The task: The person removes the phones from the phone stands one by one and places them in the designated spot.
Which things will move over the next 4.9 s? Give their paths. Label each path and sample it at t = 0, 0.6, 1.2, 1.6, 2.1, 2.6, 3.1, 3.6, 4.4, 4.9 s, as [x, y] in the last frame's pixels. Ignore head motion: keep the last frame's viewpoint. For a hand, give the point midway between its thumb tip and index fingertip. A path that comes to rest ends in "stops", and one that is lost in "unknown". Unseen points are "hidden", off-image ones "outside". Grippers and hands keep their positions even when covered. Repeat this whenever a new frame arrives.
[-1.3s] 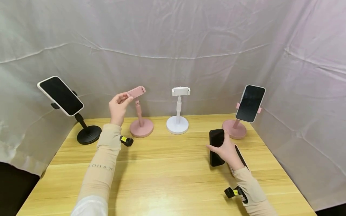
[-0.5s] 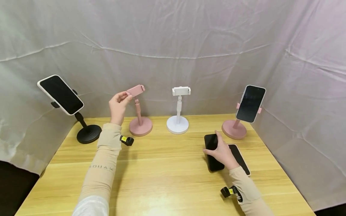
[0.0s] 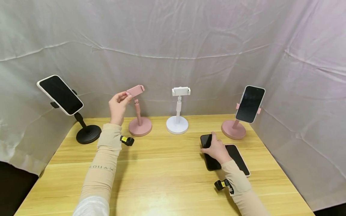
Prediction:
left hand: [130, 94] [130, 94] [130, 94] [130, 95] [130, 97] [132, 100] [149, 105] [169, 106] [199, 103] [221, 105]
right hand: [208, 140] [206, 142] [205, 144] [205, 146] [205, 145] [209, 135] [222, 127] [239, 123] [260, 113] [265, 111]

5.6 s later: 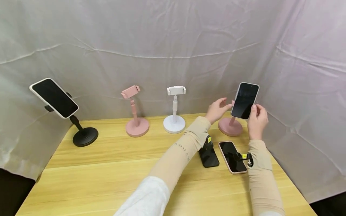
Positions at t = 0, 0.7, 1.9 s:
phone in pale blue case: [245, 101] [243, 102] [224, 99]
short pink phone stand: [232, 121] [231, 121] [214, 119]
left hand: [230, 101] [232, 102] [214, 101]
right hand: [256, 105] [253, 105] [233, 104]

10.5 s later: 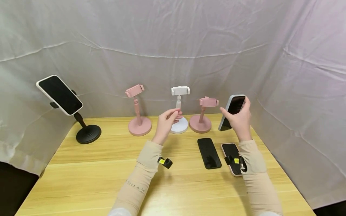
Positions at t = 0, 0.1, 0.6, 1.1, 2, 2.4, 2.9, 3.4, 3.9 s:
phone in pale blue case: [232, 112] [230, 114] [216, 124] [202, 133] [189, 145] [187, 148] [185, 150] [186, 152] [186, 154]
left hand: [180, 110] [177, 112] [165, 116] [149, 115] [117, 110] [104, 109] [86, 111] [75, 113] [69, 111]
right hand: [233, 101] [231, 103] [218, 112] [200, 120] [186, 132] [185, 135] [183, 137] [183, 142] [182, 140]

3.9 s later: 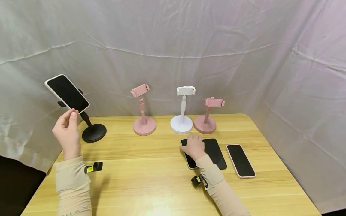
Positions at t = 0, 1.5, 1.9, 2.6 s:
phone in white case: [67, 94] [67, 94] [67, 95] [74, 97]
left hand: [76, 110] [67, 101] [67, 101] [72, 104]
right hand: [186, 141] [145, 124] [137, 122] [129, 116]

